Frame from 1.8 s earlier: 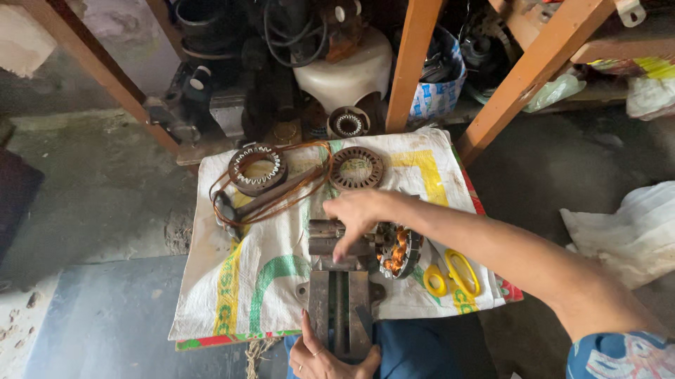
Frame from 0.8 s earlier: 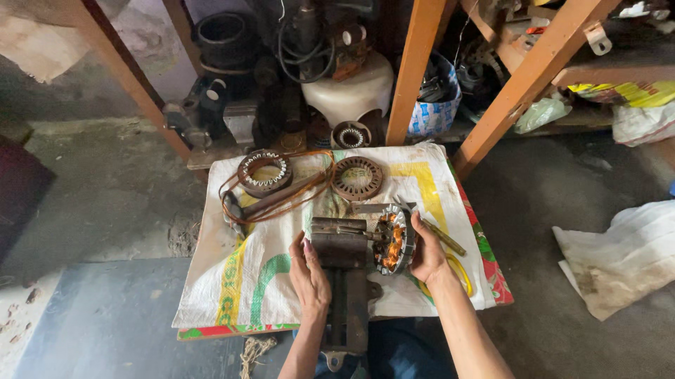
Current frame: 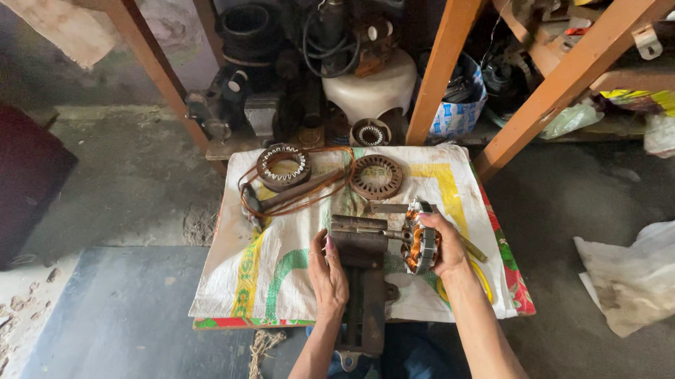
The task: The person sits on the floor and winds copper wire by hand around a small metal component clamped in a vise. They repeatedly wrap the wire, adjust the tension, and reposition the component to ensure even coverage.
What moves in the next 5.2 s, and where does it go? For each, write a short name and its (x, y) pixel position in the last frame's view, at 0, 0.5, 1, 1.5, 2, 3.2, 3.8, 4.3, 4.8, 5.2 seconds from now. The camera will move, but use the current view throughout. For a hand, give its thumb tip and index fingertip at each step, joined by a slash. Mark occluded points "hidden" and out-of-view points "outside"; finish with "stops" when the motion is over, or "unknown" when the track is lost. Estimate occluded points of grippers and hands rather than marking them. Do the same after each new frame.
copper-wound fan stator with shaft: (420, 238) (421, 231) (423, 230) (422, 230) (422, 231) (450, 245) (430, 265) (395, 286) (384, 289) (371, 294)
left hand: (328, 240)/(325, 230) (329, 240)/(327, 230) (330, 239)/(330, 230) (331, 240)/(330, 231) (329, 240)/(330, 232) (333, 240)/(330, 231) (309, 247)/(320, 229) (296, 254)/(314, 237) (307, 258)/(332, 271) (294, 255)/(316, 275)
right hand: (427, 217)/(419, 218) (418, 218)/(416, 189) (420, 221)/(421, 189) (420, 218)/(418, 191) (419, 225)/(419, 190) (472, 226)/(450, 212) (447, 241)/(430, 239) (404, 269)/(395, 240) (380, 281)/(388, 239) (372, 295)/(373, 246)

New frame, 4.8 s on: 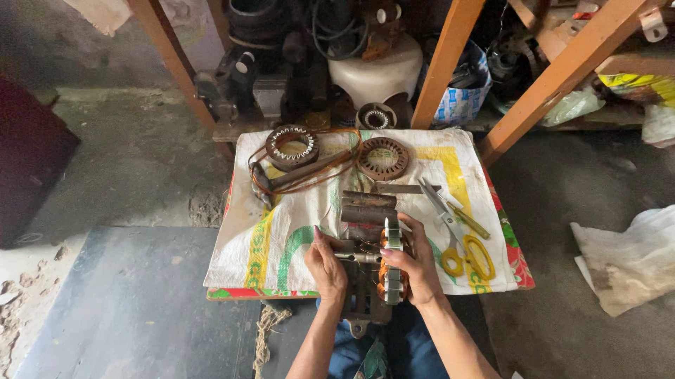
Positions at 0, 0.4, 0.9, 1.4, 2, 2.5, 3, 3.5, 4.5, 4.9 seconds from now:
copper-wound fan stator with shaft: (392, 260) (381, 264) (370, 267) (366, 266) (369, 263) (368, 261) (369, 260) (371, 258) (372, 263) (376, 266)
left hand: (316, 234)/(340, 248) (304, 231)/(325, 251) (296, 235)/(318, 253) (291, 238)/(313, 257) (296, 234)/(314, 256) (299, 229)/(316, 248) (304, 226)/(319, 247) (302, 233)/(315, 259) (307, 236)/(323, 256) (313, 236)/(329, 251)
right hand: (388, 253)/(395, 215) (381, 265)/(382, 221) (366, 275)/(370, 222) (361, 277)/(365, 223) (367, 268)/(373, 219) (372, 260)/(390, 219) (383, 250)/(395, 224) (344, 264)/(390, 221) (354, 250)/(377, 221) (365, 262)/(381, 226)

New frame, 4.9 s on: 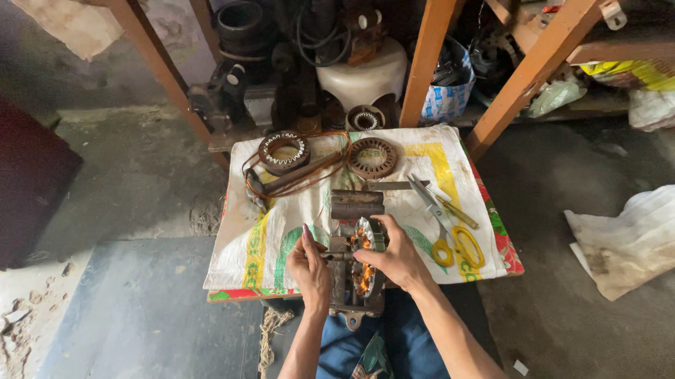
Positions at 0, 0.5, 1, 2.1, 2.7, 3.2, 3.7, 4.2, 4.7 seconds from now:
copper-wound fan stator with shaft: (367, 257) (415, 243) (412, 240) (405, 242) (404, 242) (399, 237) (410, 246) (404, 240) (407, 240)
left hand: (305, 232)/(322, 246) (357, 225)/(370, 240) (378, 237)/(363, 230) (375, 249)/(373, 240) (368, 250)/(370, 234) (363, 252)/(359, 238) (369, 257)/(367, 245) (262, 197)/(249, 197) (247, 157)/(232, 169)
right hand: (356, 254)/(370, 219) (410, 238)/(415, 206) (407, 233)/(421, 204) (393, 243)/(424, 197) (383, 248)/(424, 196) (386, 243)/(424, 197) (423, 218)/(418, 215) (425, 211)/(432, 196) (421, 214)/(428, 198)

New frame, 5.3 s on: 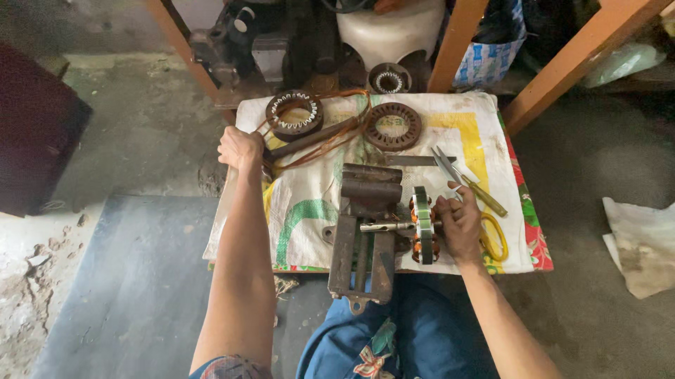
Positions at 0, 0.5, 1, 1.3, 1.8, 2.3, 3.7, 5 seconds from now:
copper-wound fan stator with shaft: (423, 225) (422, 228) (419, 225) (420, 224) (419, 224) (420, 222) (430, 268) (430, 268)
loose coil of copper wire: (308, 139) (309, 139) (304, 80) (269, 106) (194, 108) (123, 127) (417, 335) outside
left hand: (253, 136)/(241, 136) (256, 123)/(247, 126) (261, 59)/(261, 77) (220, 44)/(215, 67) (117, 11)/(119, 25) (62, 10)/(53, 20) (372, 167)/(375, 161) (395, 252)/(402, 259)
right hand: (440, 199)/(448, 185) (440, 204)/(446, 190) (437, 204)/(444, 190) (436, 202)/(444, 188) (436, 203)/(444, 191) (436, 202)/(445, 187) (435, 169)/(413, 178) (449, 245)/(439, 257)

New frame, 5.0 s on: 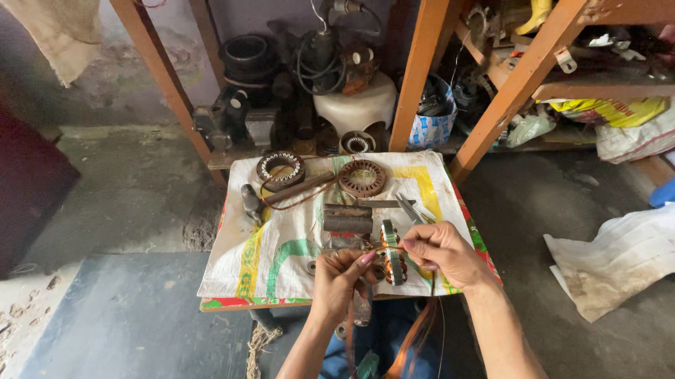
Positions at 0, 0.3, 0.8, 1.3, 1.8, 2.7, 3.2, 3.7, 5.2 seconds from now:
loose coil of copper wire: (392, 318) (394, 313) (399, 316) (393, 312) (390, 306) (388, 310) (391, 309) (382, 307) (389, 301)
left hand: (370, 255)/(376, 261) (375, 258)/(380, 262) (372, 253)/(379, 263) (376, 250)/(376, 247) (376, 241)/(376, 235) (367, 252)/(380, 233) (375, 245)/(378, 236) (366, 244)/(372, 246) (371, 230)/(371, 228)
right hand: (409, 242)/(404, 255) (399, 246)/(402, 251) (397, 256)/(399, 257) (397, 248)/(398, 250) (389, 236)/(392, 241) (384, 234)/(389, 240) (382, 236)/(383, 242) (383, 241)/(389, 247) (382, 229)/(389, 235)

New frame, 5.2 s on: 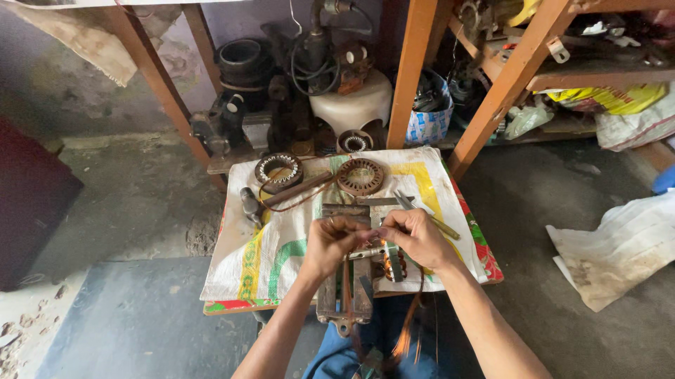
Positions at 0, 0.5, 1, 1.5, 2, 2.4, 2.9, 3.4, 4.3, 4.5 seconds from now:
loose coil of copper wire: (386, 305) (387, 304) (381, 306) (382, 295) (387, 305) (387, 306) (384, 309) (388, 311) (373, 318) (366, 310)
left hand: (366, 235)/(366, 232) (367, 226)/(368, 219) (374, 248)/(376, 252) (320, 233)/(319, 216) (368, 257)/(379, 233) (368, 254)/(378, 233) (365, 256)/(377, 237) (382, 275)/(353, 211) (336, 256)/(343, 267) (337, 256)/(346, 261)
right hand: (377, 234)/(384, 239) (377, 229)/(383, 236) (375, 218)/(381, 227) (377, 222)/(381, 228) (380, 229)/(382, 236) (377, 233)/(381, 241) (376, 231)/(378, 243) (377, 227)/(380, 238) (373, 239)/(380, 248) (375, 236)/(380, 247)

